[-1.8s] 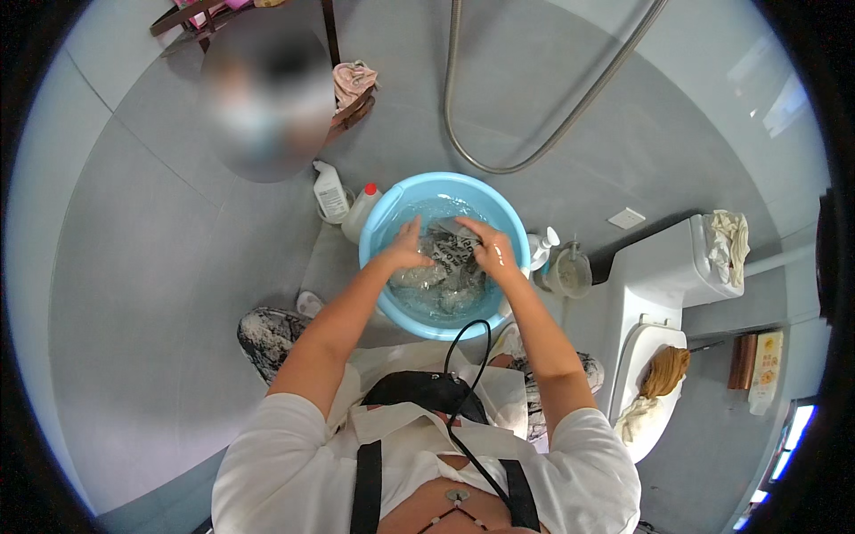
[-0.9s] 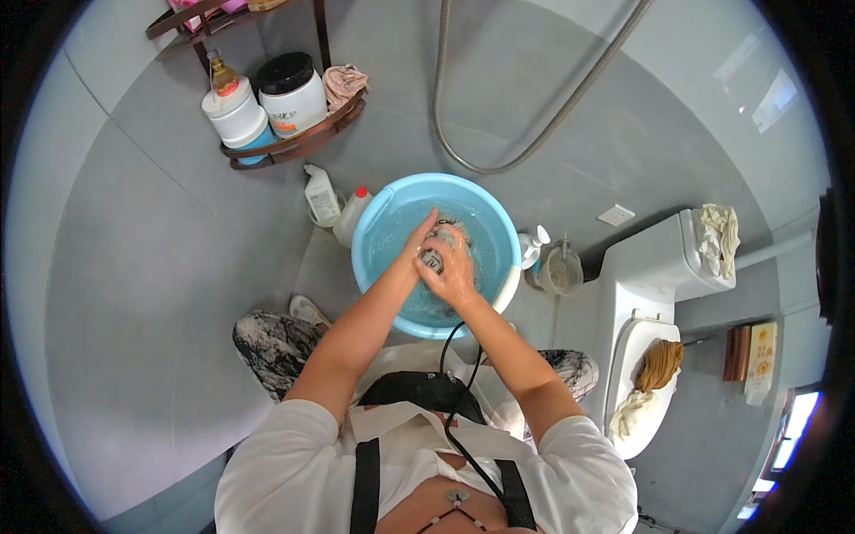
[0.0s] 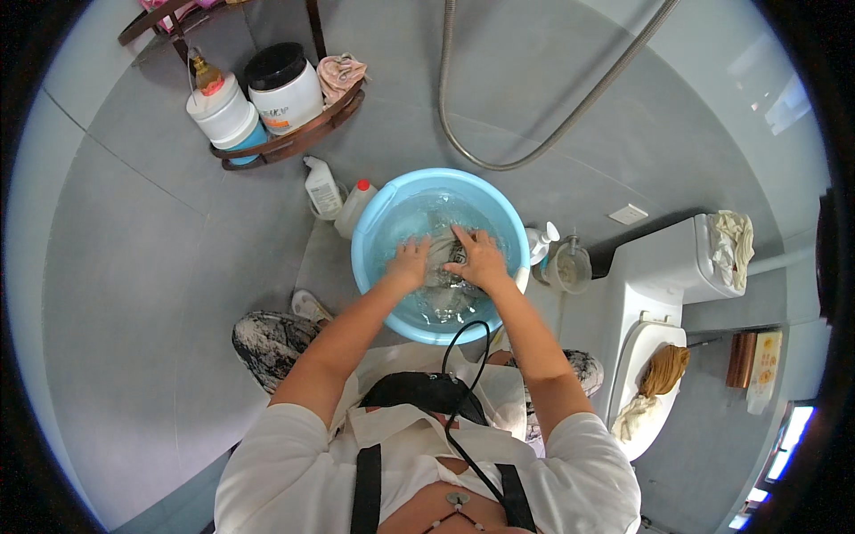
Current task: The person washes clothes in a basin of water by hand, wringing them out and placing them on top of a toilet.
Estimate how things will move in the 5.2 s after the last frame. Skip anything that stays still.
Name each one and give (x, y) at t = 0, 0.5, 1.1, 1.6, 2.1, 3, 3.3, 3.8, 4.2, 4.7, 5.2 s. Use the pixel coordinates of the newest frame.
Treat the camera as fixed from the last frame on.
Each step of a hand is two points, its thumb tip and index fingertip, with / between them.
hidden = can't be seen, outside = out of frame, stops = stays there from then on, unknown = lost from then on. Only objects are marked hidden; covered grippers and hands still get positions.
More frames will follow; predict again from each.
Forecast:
gray shirt with black lettering: (445, 263) (446, 265) (447, 240) (453, 261) (451, 261) (443, 263) (446, 257) (442, 263) (456, 260) (444, 259) (446, 270)
left hand: (423, 272)/(425, 237) (417, 231)/(412, 229) (418, 199)/(439, 197) (432, 221)/(443, 224) (422, 238)/(415, 214) (417, 232)/(417, 221) (409, 200)/(441, 207) (437, 219)/(454, 223) (433, 251)/(410, 225) (423, 295)/(430, 246) (414, 252)/(418, 240)
right hand: (449, 269)/(458, 227) (459, 249)/(463, 227) (450, 259)/(453, 224) (467, 237)/(473, 227) (472, 260)/(485, 222) (471, 242)/(473, 223) (440, 247)/(444, 215) (446, 240)/(453, 235) (480, 245)/(490, 225) (464, 278)/(454, 251) (480, 250)/(463, 225)

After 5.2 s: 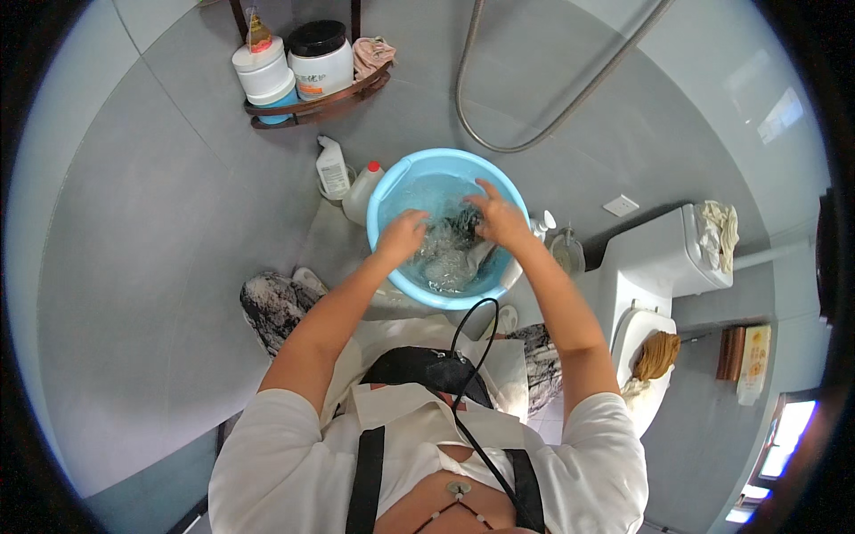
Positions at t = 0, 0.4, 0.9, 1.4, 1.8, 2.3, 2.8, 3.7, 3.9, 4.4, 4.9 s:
gray shirt with black lettering: (453, 244) (490, 203) (486, 193) (447, 233) (442, 234) (465, 233) (493, 172) (446, 252) (445, 258) (463, 235) (477, 196)
left hand: (422, 227)/(426, 217) (405, 216)/(412, 206) (403, 217)/(411, 207) (411, 222)/(417, 215) (409, 226)/(418, 221) (411, 221)/(417, 217) (411, 220)/(416, 211) (418, 231)/(421, 218) (419, 231)/(422, 221) (423, 238)/(423, 213) (462, 220)/(442, 179)
right hand: (485, 227)/(470, 202) (539, 155)/(530, 135) (533, 155)/(528, 135) (471, 257)/(460, 224) (453, 241)/(455, 223) (489, 219)/(484, 199) (543, 129)/(542, 94) (467, 269)/(444, 229) (460, 261)/(444, 219) (485, 217)/(484, 196) (502, 185)/(507, 150)

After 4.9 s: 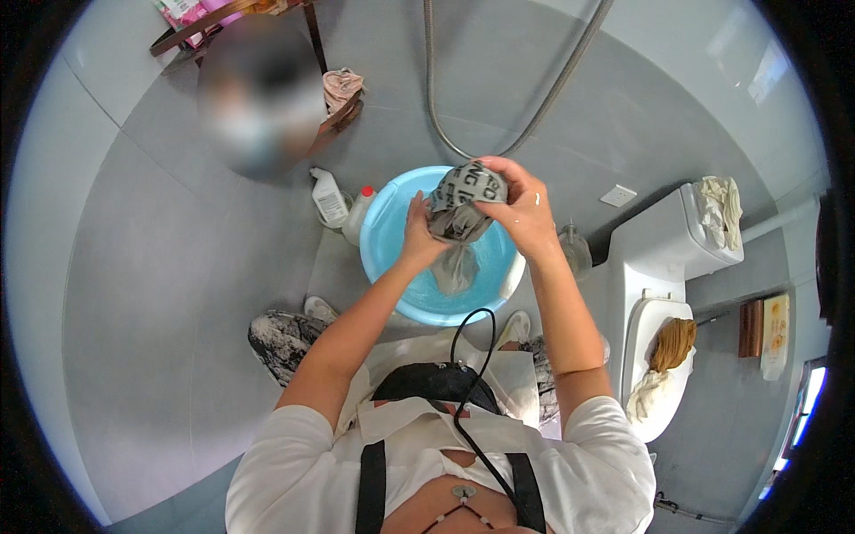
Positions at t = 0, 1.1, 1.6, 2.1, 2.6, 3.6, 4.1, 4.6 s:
gray shirt with black lettering: (462, 211) (467, 218) (468, 230) (464, 238) (463, 232) (472, 234) (469, 230) (461, 240)
left hand: (454, 235)/(430, 197) (443, 242)/(438, 224) (438, 199)/(443, 203) (433, 205)/(437, 211) (431, 212)/(435, 210) (461, 234)/(462, 218) (459, 224)/(456, 201) (457, 210)/(472, 230)
right hand: (478, 200)/(479, 163) (503, 194)/(494, 187) (497, 205)/(484, 202) (492, 213)/(475, 210) (507, 214)/(475, 209) (491, 208)/(476, 207) (486, 197)/(476, 203) (460, 244)/(464, 228)

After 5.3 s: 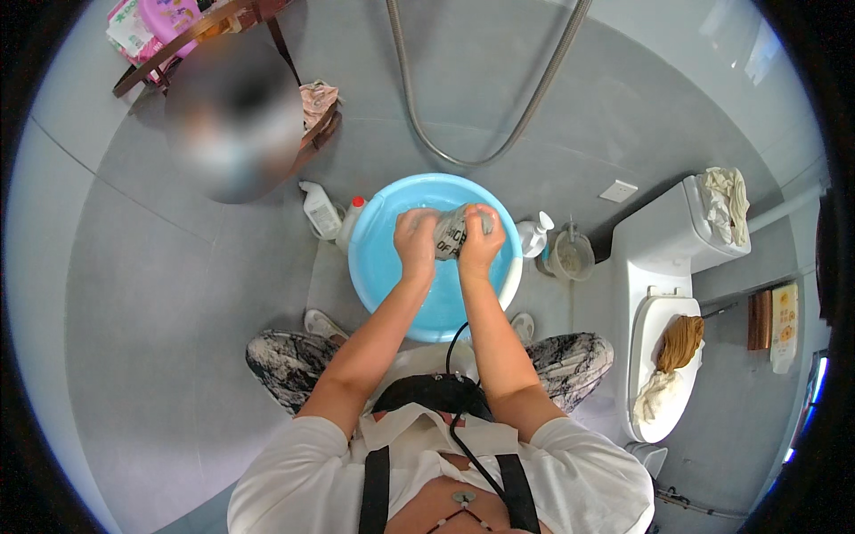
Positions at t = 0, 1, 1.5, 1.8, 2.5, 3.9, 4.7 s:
gray shirt with black lettering: (452, 232) (452, 234) (459, 230) (461, 225) (475, 243) (476, 247) (461, 267)
left hand: (430, 217)/(435, 215) (434, 224)/(438, 224) (445, 224)/(434, 213) (452, 215)/(440, 207) (479, 262)/(474, 248) (482, 282)/(480, 280) (481, 311)/(475, 312)
right hand: (469, 209)/(472, 210) (466, 217)/(472, 211) (483, 203)/(478, 203) (480, 194)/(473, 197) (487, 207)/(481, 209) (468, 217)/(469, 226) (452, 239)/(453, 244)

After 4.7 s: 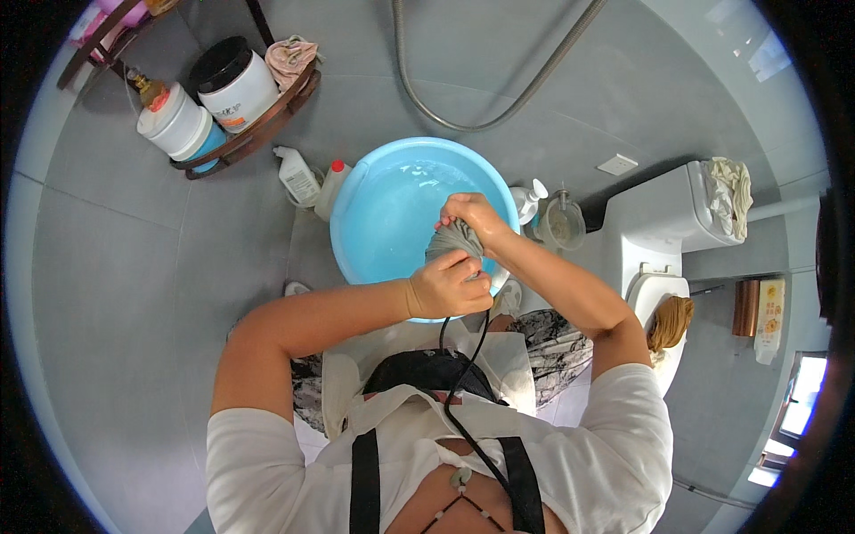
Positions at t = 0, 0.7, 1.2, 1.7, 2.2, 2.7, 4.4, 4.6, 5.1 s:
gray shirt with black lettering: (457, 244) (458, 235) (444, 217) (425, 207) (496, 190) (663, 273) (667, 296) (656, 303) (653, 298)
brown shirt: (669, 323) (669, 323) (669, 323) (669, 323) (669, 323) (669, 323) (690, 391) (681, 388) (679, 363)
left hand: (479, 292)/(473, 294) (468, 281)/(464, 279) (409, 215)/(398, 189) (354, 183)/(386, 169) (422, 169)/(434, 163) (590, 213)/(589, 213) (669, 297)/(659, 280) (661, 299)/(650, 276) (649, 278)/(639, 271)
right hand: (446, 212)/(447, 217) (454, 200)/(452, 207) (483, 177)/(476, 178) (487, 235)/(454, 201) (534, 225)/(536, 182) (660, 306)/(671, 283) (688, 393)/(698, 404) (680, 390)/(691, 401) (676, 374)/(692, 371)

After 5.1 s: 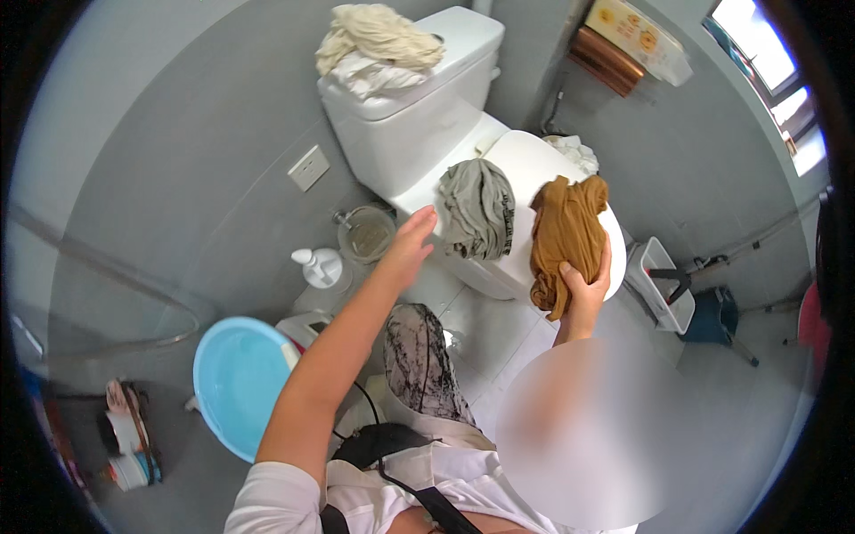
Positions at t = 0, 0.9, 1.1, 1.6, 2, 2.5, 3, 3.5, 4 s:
brown shirt: (566, 242) (249, 385) (260, 379) (278, 363) (280, 361) (259, 386) (257, 392) (239, 379) (243, 380)
left hand: (433, 215)/(433, 209) (206, 403)/(205, 394) (253, 396)/(231, 384) (289, 396)/(266, 362) (285, 387)/(269, 358) (230, 387)/(224, 373) (244, 393)/(209, 365) (266, 395)/(253, 371) (201, 399)/(197, 394)
right hand: (568, 265)/(595, 226) (259, 359)/(243, 348) (279, 365)/(249, 348) (319, 360)/(281, 345) (320, 363)/(291, 350) (258, 366)/(240, 342) (229, 345)/(221, 343) (200, 329)/(187, 329) (247, 310)/(247, 291)

